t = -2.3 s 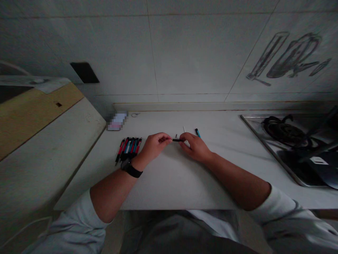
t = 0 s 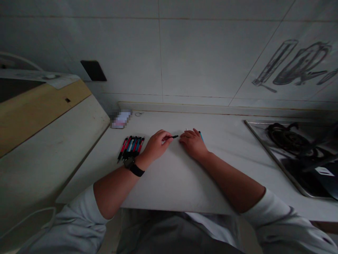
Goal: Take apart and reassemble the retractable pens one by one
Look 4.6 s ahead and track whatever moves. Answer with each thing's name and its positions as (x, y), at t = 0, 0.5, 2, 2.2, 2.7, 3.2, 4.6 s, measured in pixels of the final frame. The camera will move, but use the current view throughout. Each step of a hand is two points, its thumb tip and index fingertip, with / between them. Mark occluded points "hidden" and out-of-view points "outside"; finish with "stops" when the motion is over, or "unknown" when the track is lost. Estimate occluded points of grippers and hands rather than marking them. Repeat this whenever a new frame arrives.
thin white ink refill: (186, 131) (186, 131) (186, 131) (187, 135) (181, 139) hidden (183, 142)
right hand: (182, 141)/(179, 142) (184, 139)/(181, 140) (189, 136)/(187, 134) (192, 137)/(187, 136) (181, 148)/(179, 150) (179, 150)/(179, 151) (186, 142)/(182, 143)

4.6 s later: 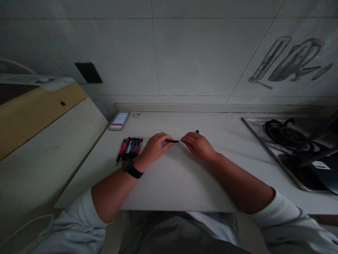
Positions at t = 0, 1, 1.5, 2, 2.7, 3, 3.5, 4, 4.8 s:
black pen grip section: (174, 141) (175, 143) (175, 150) (174, 152) stops
teal pen barrel: (198, 132) (198, 132) (199, 134) (192, 134) (172, 134) (172, 134) (175, 138) (178, 140) (179, 141)
thin white ink refill: (181, 142) (182, 145) (183, 151) (183, 154) stops
left hand: (173, 143)/(173, 142) (174, 145)/(174, 145) (174, 150)/(174, 150) (174, 147)/(174, 142) (171, 139)/(170, 138) (171, 139)/(170, 139) (172, 143)/(173, 141) (173, 145)/(175, 143) (174, 146)/(175, 145)
right hand: (184, 142)/(180, 143) (188, 149)/(177, 138) (199, 135)/(201, 127) (196, 134)/(191, 128) (196, 133)/(191, 132) (194, 138)/(191, 139) (192, 136)/(190, 136) (186, 135)/(187, 136) (184, 137)/(184, 137)

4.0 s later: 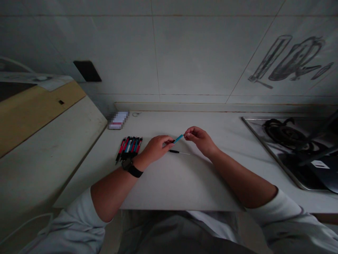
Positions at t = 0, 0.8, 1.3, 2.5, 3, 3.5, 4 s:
black pen grip section: (174, 152) (174, 152) (174, 152) (170, 139) (172, 140) (174, 142) (174, 143)
teal pen barrel: (177, 140) (179, 140) (185, 134) (192, 137) (188, 140) (185, 142) (185, 144)
thin white ink refill: (183, 153) (183, 153) (183, 153) (179, 137) (179, 140) hidden hidden
right hand: (186, 134)/(187, 135) (184, 137)/(184, 136) (189, 132)/(189, 132) (189, 137)/(186, 136) (185, 142)/(182, 140) (183, 144)/(179, 143) (183, 144)/(179, 144)

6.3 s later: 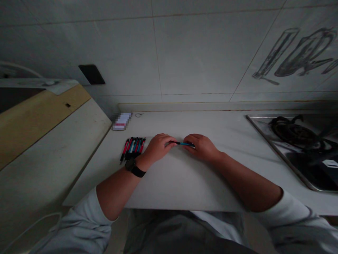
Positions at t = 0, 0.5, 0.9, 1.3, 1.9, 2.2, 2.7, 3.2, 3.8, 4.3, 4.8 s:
black pen grip section: (176, 143) (176, 143) (176, 142) (175, 142) (176, 144) (176, 144) (172, 140) (177, 144) (202, 142) stops
teal pen barrel: (187, 145) (187, 144) (187, 144) (185, 144) (185, 145) (185, 145) (185, 138) (189, 134) (211, 129) stops
right hand: (184, 146)/(184, 144) (184, 145)/(184, 144) (184, 145)/(184, 143) (184, 145)/(184, 146) (183, 147)/(186, 153) (184, 147)/(186, 153) (188, 140)/(187, 139) (191, 132)/(189, 133) (215, 119)/(213, 127) (216, 120)/(216, 129) (216, 120)/(218, 129)

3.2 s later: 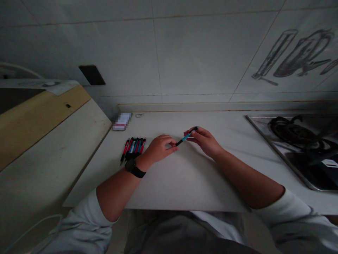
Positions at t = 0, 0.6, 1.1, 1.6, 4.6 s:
black pen grip section: (177, 144) (202, 142) (204, 143) (205, 143) hidden
teal pen barrel: (189, 134) (211, 130) (212, 131) (213, 131) hidden
right hand: (192, 132)/(189, 133) (216, 119)/(213, 127) (216, 121)/(216, 130) (216, 120)/(218, 129) unknown

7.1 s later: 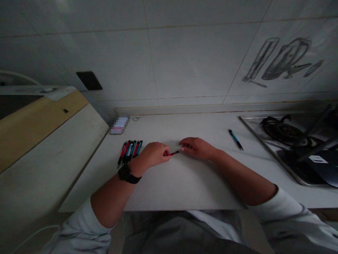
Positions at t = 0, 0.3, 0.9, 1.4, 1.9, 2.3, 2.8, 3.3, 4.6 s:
red retractable pen: (170, 155) (175, 147) (183, 140) (179, 142) stops
left hand: (169, 156)/(167, 157) (173, 150)/(174, 147) (175, 140)/(174, 139) (168, 143)/(171, 145) (173, 145)/(173, 142) stops
right hand: (182, 149)/(180, 147) (183, 146)/(181, 147) (187, 142)/(184, 144) (184, 143)/(182, 146) stops

